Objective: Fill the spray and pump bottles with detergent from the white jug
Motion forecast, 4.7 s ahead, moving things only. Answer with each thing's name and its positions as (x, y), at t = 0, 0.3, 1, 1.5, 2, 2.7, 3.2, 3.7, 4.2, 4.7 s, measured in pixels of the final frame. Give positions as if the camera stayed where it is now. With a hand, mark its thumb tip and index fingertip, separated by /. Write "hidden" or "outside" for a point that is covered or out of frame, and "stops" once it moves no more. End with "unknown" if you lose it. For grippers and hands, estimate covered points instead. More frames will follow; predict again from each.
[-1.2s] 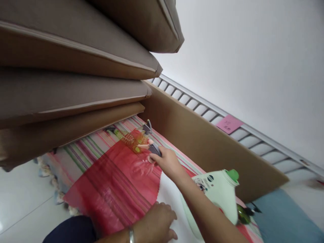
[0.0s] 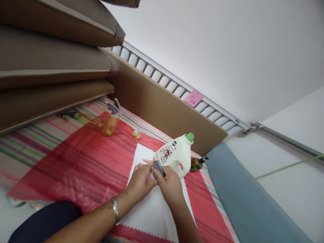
clear pink spray bottle: (148, 180) (149, 179) (148, 180) (149, 181) (148, 185) (148, 183) (147, 183) (148, 182) (143, 185) (140, 184)
grey and pink trigger spray head: (157, 167) (157, 168) (157, 169) (157, 169) (157, 169) (157, 169) (157, 169) (156, 169) (137, 152) (130, 150)
left hand: (158, 178)/(155, 174) (157, 177)/(155, 178) (158, 179)/(156, 177) (158, 181)/(156, 174) (158, 180)/(158, 178) (159, 181)/(157, 178) (159, 181)/(158, 172) (159, 180)/(160, 171) (148, 159)/(149, 156) (142, 153)/(144, 156)
right hand: (157, 169)/(158, 176) (156, 169)/(157, 175) (156, 169)/(156, 175) (157, 170)/(157, 177) (157, 170)/(155, 174) (156, 170)/(154, 174) (156, 172)/(154, 173) (162, 174)/(163, 164) (141, 193)/(148, 171) (142, 194)/(147, 174)

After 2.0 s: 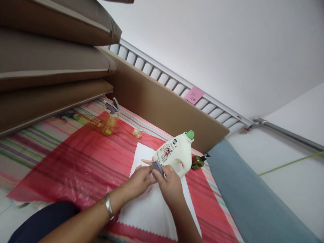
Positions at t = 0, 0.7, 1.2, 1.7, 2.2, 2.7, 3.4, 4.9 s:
clear pink spray bottle: (148, 184) (147, 182) (147, 182) (148, 181) (143, 184) (140, 183) (150, 186) (153, 194)
grey and pink trigger spray head: (156, 168) (157, 168) (156, 168) (156, 168) (136, 151) (129, 149) (145, 165) (152, 168)
white detergent jug with green spout: (176, 155) (176, 155) (176, 155) (176, 155) (176, 155) (176, 155) (175, 158) (214, 240)
left hand: (158, 179)/(158, 176) (159, 180)/(157, 177) (159, 180)/(158, 170) (158, 179)/(160, 169) (147, 158)/(148, 155) (141, 152)/(143, 155) (155, 171)/(155, 170) (159, 176)/(162, 173)
right hand: (156, 169)/(155, 173) (155, 169)/(154, 172) (156, 171)/(154, 172) (161, 173)/(163, 162) (141, 192)/(148, 170) (142, 193)/(147, 173) (185, 168)/(189, 165) (221, 236)/(218, 227)

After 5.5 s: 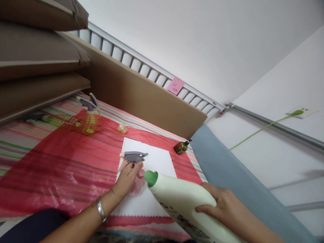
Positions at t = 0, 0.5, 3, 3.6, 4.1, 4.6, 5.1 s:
grey and pink trigger spray head: (134, 157) (137, 160) (140, 162) stops
white detergent jug with green spout: (190, 208) (193, 207) (202, 206) stops
left hand: (140, 161)/(143, 160) (143, 165)/(146, 164) (146, 169)/(148, 166) stops
right hand: (198, 203)/(195, 195) (199, 203)/(200, 195) (205, 200)/(207, 192) stops

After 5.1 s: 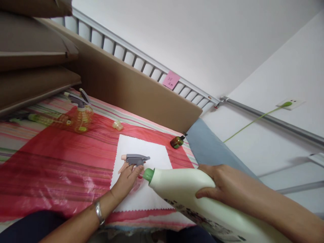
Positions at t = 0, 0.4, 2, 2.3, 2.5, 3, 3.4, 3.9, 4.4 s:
grey and pink trigger spray head: (135, 159) (135, 159) (135, 159) (136, 159) (135, 158) (137, 162) (137, 165) (138, 165) (146, 165)
white detergent jug with green spout: (196, 200) hidden (196, 199) (195, 201) (193, 203) (184, 153) (158, 131) (154, 131) (154, 131)
left hand: (141, 165)/(145, 162) (142, 165)/(145, 162) (142, 165)/(145, 162) (141, 164)/(145, 162) (141, 164)/(144, 161) (143, 168)/(145, 165) (142, 170)/(144, 162) (143, 169)/(146, 168) (144, 187)/(143, 168)

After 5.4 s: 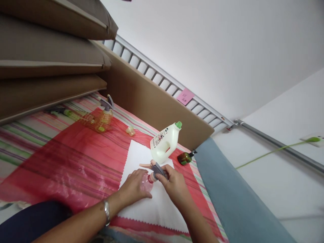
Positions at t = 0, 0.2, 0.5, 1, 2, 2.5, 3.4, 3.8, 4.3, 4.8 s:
clear pink spray bottle: (146, 183) (146, 184) (146, 183) (148, 183) (148, 183) (147, 184) (142, 190) stops
left hand: (151, 198)/(149, 173) (151, 198)/(149, 173) (151, 198)/(150, 174) (157, 186)/(156, 170) (157, 187)/(156, 172) (156, 185)/(156, 175) (156, 184)/(158, 179) (156, 185)/(160, 179) (156, 188)/(159, 177) (155, 187)/(158, 176)

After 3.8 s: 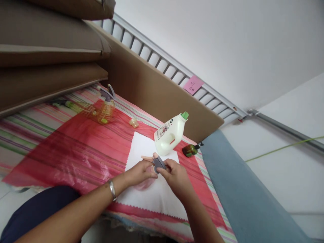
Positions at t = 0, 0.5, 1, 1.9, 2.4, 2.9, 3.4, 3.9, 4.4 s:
clear pink spray bottle: (145, 182) (145, 182) (145, 181) (205, 173) (197, 161) (195, 159) (197, 156) stops
grey and pink trigger spray head: (158, 163) (159, 163) (158, 163) (219, 163) (212, 154) (209, 152) (206, 151) (201, 149) (193, 146)
yellow spray bottle with grey trigger: (105, 112) (105, 112) (105, 112) (105, 112) (105, 112) (105, 112) (105, 112) (104, 113) (120, 122)
left hand: (160, 177)/(163, 171) (159, 180)/(163, 169) (158, 178)/(162, 168) (149, 170)/(151, 163) unknown
right hand: (160, 168)/(162, 170) (160, 168)/(162, 170) (159, 168)/(162, 170) (215, 161)/(216, 162) (209, 156)/(209, 155) (208, 153)/(209, 153) (189, 134)/(187, 133) (106, 98)/(107, 91) (122, 107)/(126, 109)

